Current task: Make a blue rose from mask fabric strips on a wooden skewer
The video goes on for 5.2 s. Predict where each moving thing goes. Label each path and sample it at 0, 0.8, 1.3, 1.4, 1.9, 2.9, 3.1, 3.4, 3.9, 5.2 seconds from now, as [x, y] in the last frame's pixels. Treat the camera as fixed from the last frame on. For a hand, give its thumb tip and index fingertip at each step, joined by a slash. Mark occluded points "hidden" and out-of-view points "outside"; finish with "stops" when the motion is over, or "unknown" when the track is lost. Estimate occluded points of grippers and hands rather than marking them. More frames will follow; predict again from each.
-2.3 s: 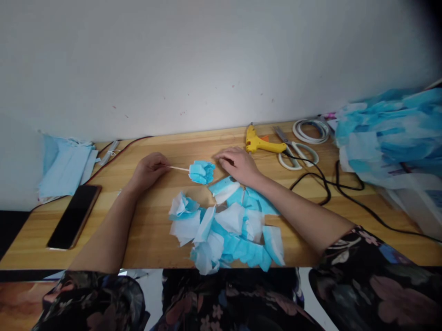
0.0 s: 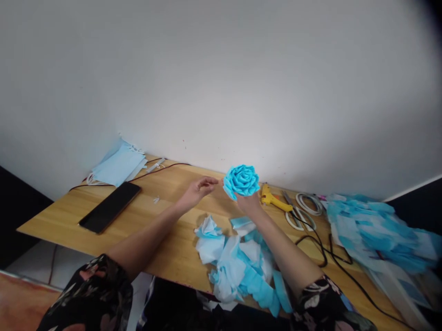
blue fabric rose on a wooden skewer: [241, 181] [228, 189] [224, 166] [224, 166] [220, 168] [201, 176] [200, 181] [200, 185] [202, 188] [207, 197]
left hand: [217, 188]/[217, 184] [219, 205]/[220, 176] [203, 172]/[202, 172] [201, 169]/[199, 172] [200, 170]/[197, 177] [212, 182]/[207, 186] [212, 183]/[210, 182] [213, 184]/[213, 184] [215, 190]/[214, 185] [205, 187]/[222, 186]
right hand: [228, 185]/[224, 182] [228, 190]/[228, 194] [231, 184]/[226, 185] [230, 184]/[226, 186] [229, 184]/[224, 185] [225, 185]/[220, 184] [221, 192]/[219, 189] [216, 197]/[217, 194] [213, 198]/[214, 198] [217, 196]/[217, 199]

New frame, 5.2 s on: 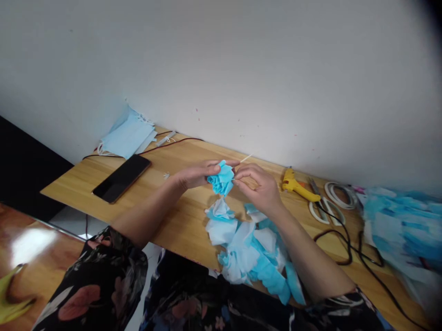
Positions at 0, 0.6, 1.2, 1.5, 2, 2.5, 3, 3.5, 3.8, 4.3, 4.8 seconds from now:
blue fabric rose on a wooden skewer: [222, 178] [222, 178] [223, 182] [223, 182] [225, 180] [222, 171] [222, 172] [223, 174] [224, 171] [228, 175] [230, 175]
left hand: [221, 168]/[240, 167] [223, 176]/[238, 163] [226, 183]/[241, 169] [227, 184]/[241, 170] [229, 179]/[240, 168] [225, 160]/[234, 157] [227, 160]/[234, 158] [226, 158]/[235, 156] [226, 159]/[233, 147] [229, 165]/[235, 146] [229, 166]/[232, 141]
right hand: [234, 179]/[234, 182] [236, 186]/[236, 187] [236, 183]/[239, 186] [235, 182]/[238, 185] [237, 177]/[237, 179] [242, 179]/[231, 176] [236, 181]/[226, 176] [245, 171]/[238, 167] [238, 171]/[238, 160] [234, 177]/[234, 152] [235, 177]/[239, 151]

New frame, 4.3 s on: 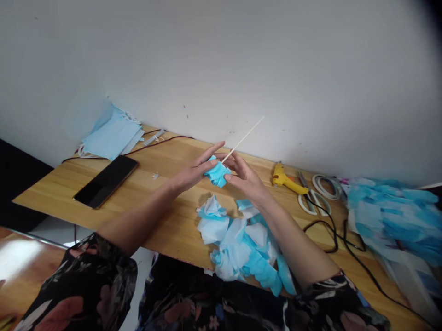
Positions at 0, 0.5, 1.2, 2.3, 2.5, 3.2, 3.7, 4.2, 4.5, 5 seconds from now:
blue fabric rose on a wooden skewer: [218, 172] [220, 173] [223, 165] stops
left hand: [218, 162]/[224, 143] [218, 163]/[220, 138] [226, 173]/[224, 145] [225, 166]/[226, 159] [225, 166]/[226, 158] [225, 167]/[226, 159] [225, 168]/[226, 160] [226, 167]/[227, 164] [225, 167]/[228, 163] [226, 172]/[225, 148]
right hand: [223, 174]/[224, 149] [224, 174]/[228, 147] [224, 172]/[239, 143] [225, 169]/[232, 146] [226, 168]/[231, 147] [225, 169]/[231, 147] [221, 174]/[231, 148] [225, 169]/[231, 149] [229, 167]/[230, 149] [225, 168]/[228, 152]

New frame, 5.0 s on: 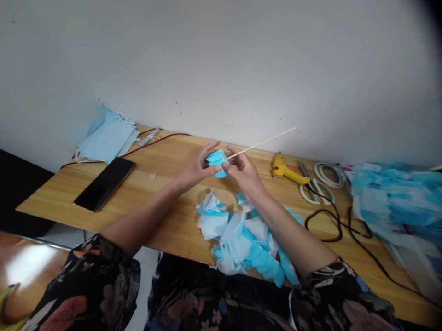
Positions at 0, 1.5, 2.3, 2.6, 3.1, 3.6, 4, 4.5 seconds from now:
blue fabric rose on a wooden skewer: [218, 163] [208, 153] [223, 179] [231, 172] [233, 161] [236, 157] [230, 149] [231, 163]
left hand: [221, 167]/[220, 143] [221, 168]/[227, 154] [228, 184]/[226, 171] [226, 174]/[223, 172] [225, 168]/[223, 171] [223, 168]/[222, 167] [220, 161]/[217, 164] [224, 169]/[221, 172]
right hand: [221, 163]/[224, 147] [227, 168]/[218, 162] [213, 192]/[210, 159] [217, 187]/[224, 148] [220, 169]/[246, 125] [228, 157]/[246, 125] [224, 176]/[256, 118] [215, 184]/[240, 124]

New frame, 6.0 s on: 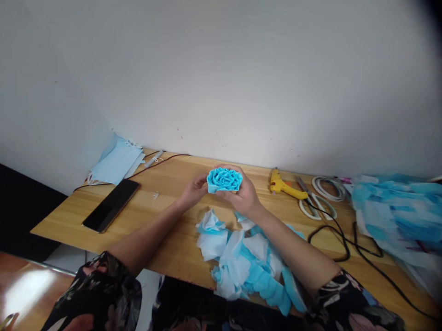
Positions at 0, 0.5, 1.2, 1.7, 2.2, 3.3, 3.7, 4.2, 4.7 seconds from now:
right hand: [212, 194]/[218, 169] [217, 203]/[221, 152] [210, 205]/[210, 173] [214, 213]/[215, 157] [213, 205]/[209, 172] [213, 202]/[209, 173] [213, 199]/[210, 168] [209, 210]/[219, 155] [209, 201]/[211, 175]

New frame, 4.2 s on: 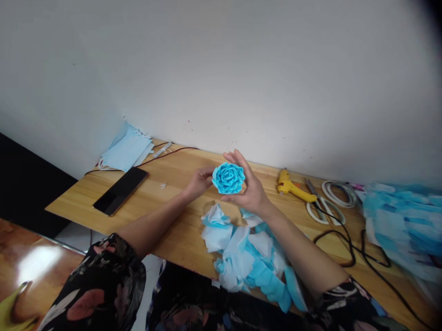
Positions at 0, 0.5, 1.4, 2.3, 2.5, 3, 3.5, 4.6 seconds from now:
blue fabric rose on a wooden skewer: [229, 178] [231, 182] [229, 183] [227, 177] [228, 177] [216, 157] [216, 159] [230, 182]
left hand: [227, 181]/[222, 180] [228, 182]/[221, 183] [231, 186]/[218, 186] [229, 181]/[221, 182] [229, 182]/[220, 181] [223, 172]/[219, 173] [223, 172]/[220, 169] [229, 185]/[225, 182]
right hand: [217, 204]/[232, 149] [219, 194]/[222, 169] [218, 196]/[219, 169] [219, 194]/[223, 160] [218, 191]/[224, 165] [241, 164]/[238, 166] [227, 186]/[243, 140] [217, 205]/[229, 157]

